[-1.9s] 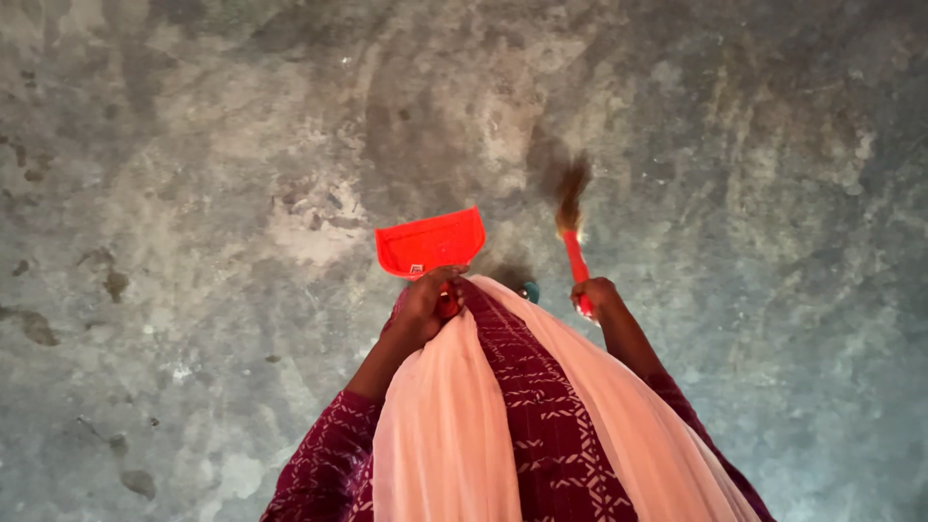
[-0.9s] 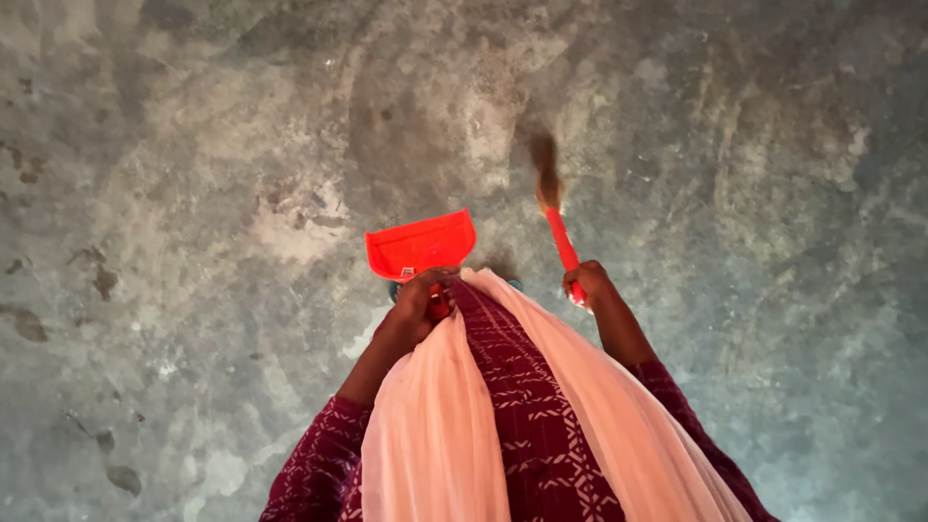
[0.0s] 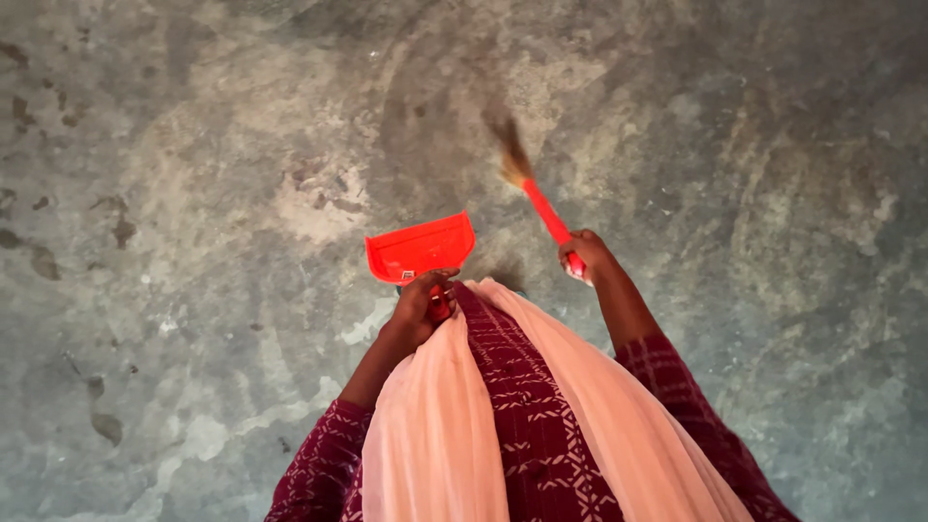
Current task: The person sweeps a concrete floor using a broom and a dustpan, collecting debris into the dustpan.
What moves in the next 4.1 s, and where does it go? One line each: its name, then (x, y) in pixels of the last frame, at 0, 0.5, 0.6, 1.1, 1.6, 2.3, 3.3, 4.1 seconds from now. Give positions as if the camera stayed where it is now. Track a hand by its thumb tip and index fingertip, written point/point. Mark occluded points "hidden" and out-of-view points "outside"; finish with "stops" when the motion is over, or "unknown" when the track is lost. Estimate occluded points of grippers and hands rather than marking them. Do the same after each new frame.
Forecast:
red-handled grass broom: (535, 194) (490, 212) (491, 207) (535, 221) (464, 219) (450, 197) (442, 189) (438, 197)
left hand: (441, 274)/(453, 272) (447, 277)/(458, 272) (448, 276)/(460, 273) (445, 278)/(455, 274) (444, 275)/(451, 269) (471, 236)/(485, 253) (478, 255)/(476, 262) (478, 256)/(473, 269)
right hand: (559, 252)/(560, 243) (536, 260)/(535, 240) (547, 263)/(545, 248) (541, 274)/(546, 263) (523, 283)/(518, 271) (479, 259)/(476, 253) (468, 271)/(469, 262) (471, 270)/(470, 265)

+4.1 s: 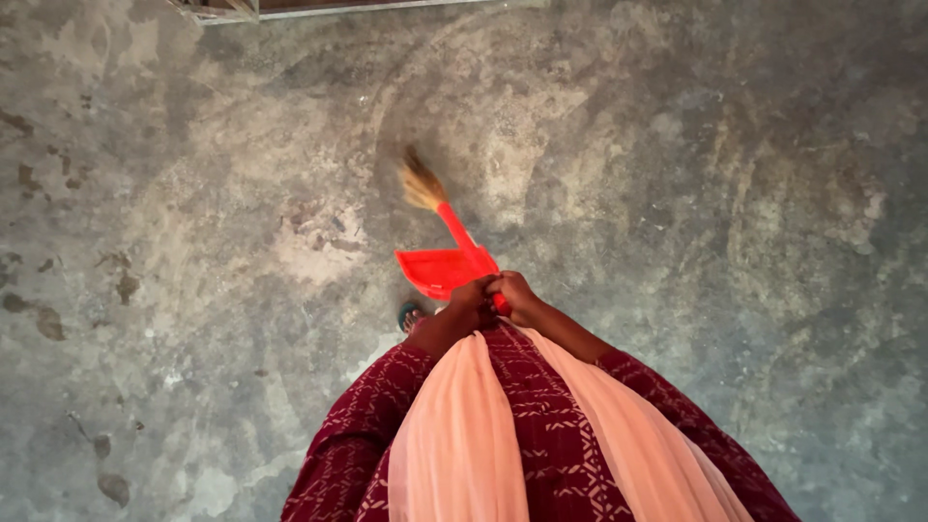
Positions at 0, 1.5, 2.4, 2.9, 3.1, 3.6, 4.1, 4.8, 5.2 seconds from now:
red plastic dustpan: (439, 271) (417, 274) (445, 277) (470, 282) (472, 280) (468, 271) (465, 276) (449, 270) (454, 270)
red-handled grass broom: (451, 220) (473, 251) (513, 254) (573, 268) (551, 280) (545, 251) (530, 265) (567, 266) (539, 241)
left hand: (493, 275)/(491, 287) (457, 285)/(462, 286) (450, 294)/(464, 295) (475, 301)/(487, 305) (481, 296)/(489, 300) (476, 292)/(487, 295) (477, 296)/(488, 301) (467, 289)/(479, 292) (466, 289)/(476, 290)
right hand: (488, 289)/(487, 283) (509, 318)/(510, 312) (553, 325)/(550, 307) (572, 343)/(575, 329) (555, 349)/(558, 340) (568, 341)/(570, 317) (555, 339)/(556, 318) (560, 323)/(570, 313) (572, 330)/(578, 305)

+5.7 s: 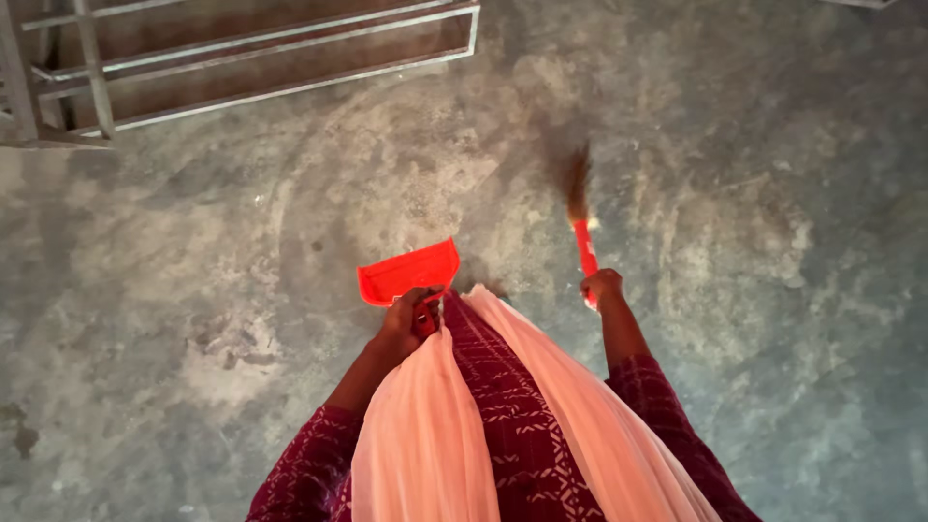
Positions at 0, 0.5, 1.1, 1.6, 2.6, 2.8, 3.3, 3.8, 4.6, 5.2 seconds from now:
red plastic dustpan: (410, 273) (409, 267) (408, 259) (403, 257) (416, 252) (415, 249) (423, 259) (429, 254) (433, 265) (432, 269)
red-handled grass broom: (583, 235) (505, 207) (474, 200) (471, 228) (485, 235) (507, 231) (495, 247) (526, 271) (544, 249) (523, 247)
left hand: (429, 288)/(435, 292) (421, 284)/(436, 285) (422, 277)/(436, 277) (417, 276)/(430, 275) (422, 276)/(437, 279) (419, 274)/(431, 277) (429, 280)/(439, 283) (434, 278)/(440, 282) (438, 289)/(450, 293) (443, 291)/(454, 293)
right hand: (574, 286)/(580, 275) (539, 268)/(540, 257) (517, 255)/(516, 238) (494, 287)/(500, 275) (532, 305)/(530, 285) (529, 312)/(532, 293) (527, 319)/(530, 303) (519, 325)/(523, 325) (546, 316)/(551, 307) (545, 332)/(552, 308)

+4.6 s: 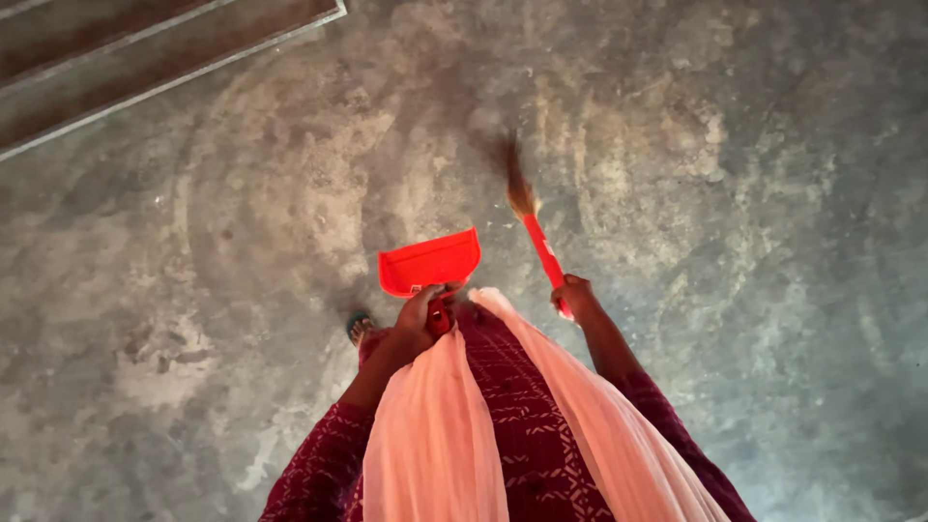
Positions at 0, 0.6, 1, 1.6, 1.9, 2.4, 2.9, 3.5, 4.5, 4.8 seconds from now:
red plastic dustpan: (429, 264) (431, 268) (433, 270) (429, 265) (424, 266) (423, 273) (416, 277) (406, 265) (414, 266) (423, 264)
red-handled grass broom: (534, 229) (512, 230) (508, 246) (525, 250) (489, 237) (532, 252) (512, 215) (504, 233) (497, 191) (542, 169)
right hand: (545, 294)/(549, 284) (547, 310)/(550, 285) (540, 313)/(538, 298) (531, 322)/(537, 314) (528, 315)/(530, 291) (535, 313)/(539, 301) (542, 301)/(547, 275) (531, 291)/(531, 280) (547, 247)/(542, 224) (570, 239)/(573, 217)

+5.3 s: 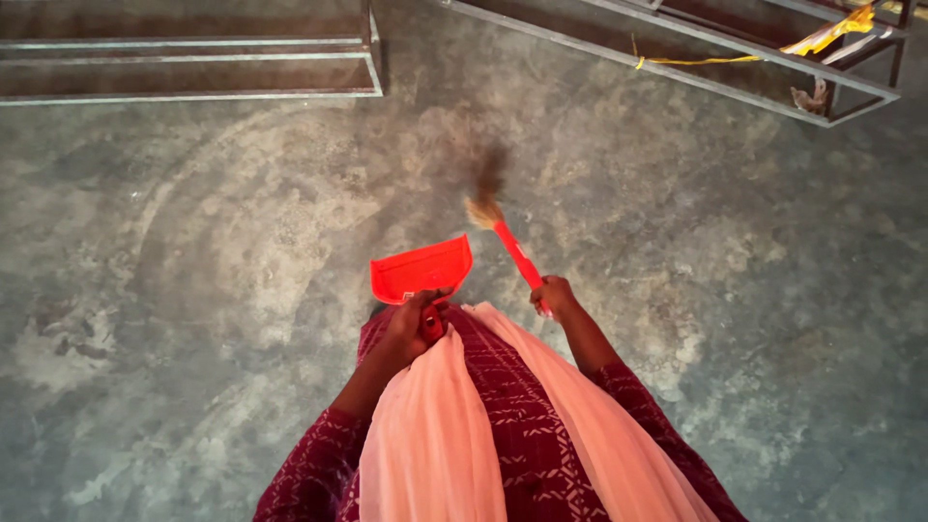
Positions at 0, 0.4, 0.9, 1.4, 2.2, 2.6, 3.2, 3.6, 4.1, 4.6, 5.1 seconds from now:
red plastic dustpan: (422, 271) (424, 274) (402, 264) (402, 261) (403, 262) (371, 257) (395, 267) (410, 269) (402, 263) (410, 258) (408, 255)
red-handled grass broom: (506, 236) (539, 225) (473, 243) (501, 234) (516, 217) (491, 237) (584, 232) (540, 193) (498, 185) (483, 226) (469, 238)
left hand: (430, 293)/(443, 294) (438, 293)/(451, 297) (419, 285)/(432, 288) (412, 284)/(424, 285) (412, 288)/(424, 294) (383, 284)/(397, 284) (407, 292)/(419, 294) (423, 292)/(433, 292) (417, 286)/(431, 285) stops
right hand: (528, 293)/(528, 282) (550, 300)/(558, 274) (496, 308)/(504, 284) (507, 310)/(519, 285) (516, 304)/(535, 277) (498, 303)/(512, 280) (573, 292)/(580, 289) (547, 247)/(552, 239) (514, 254)/(521, 229) (541, 305)/(543, 269) (519, 309)/(518, 282)

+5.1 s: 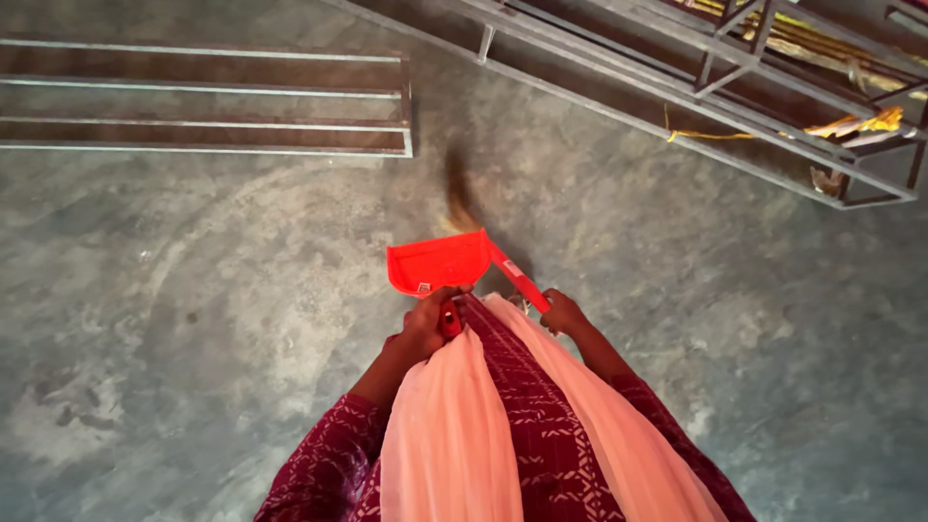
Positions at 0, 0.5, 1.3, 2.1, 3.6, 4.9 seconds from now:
red plastic dustpan: (439, 264) (445, 261) (419, 260) (435, 267) (454, 263) (442, 255)
red-handled grass broom: (493, 251) (513, 239) (510, 263) (535, 256) (508, 242) (565, 288)
left hand: (452, 288)/(465, 291) (456, 284)/(463, 286) (419, 287)/(424, 290) (437, 294)/(443, 298) (466, 286)/(477, 291) (447, 278)/(453, 283)
right hand: (542, 320)/(540, 294) (548, 331)/(552, 302) (516, 351)/(528, 329) (542, 335)/(553, 313) (547, 326)/(555, 301) (554, 349)/(561, 347)

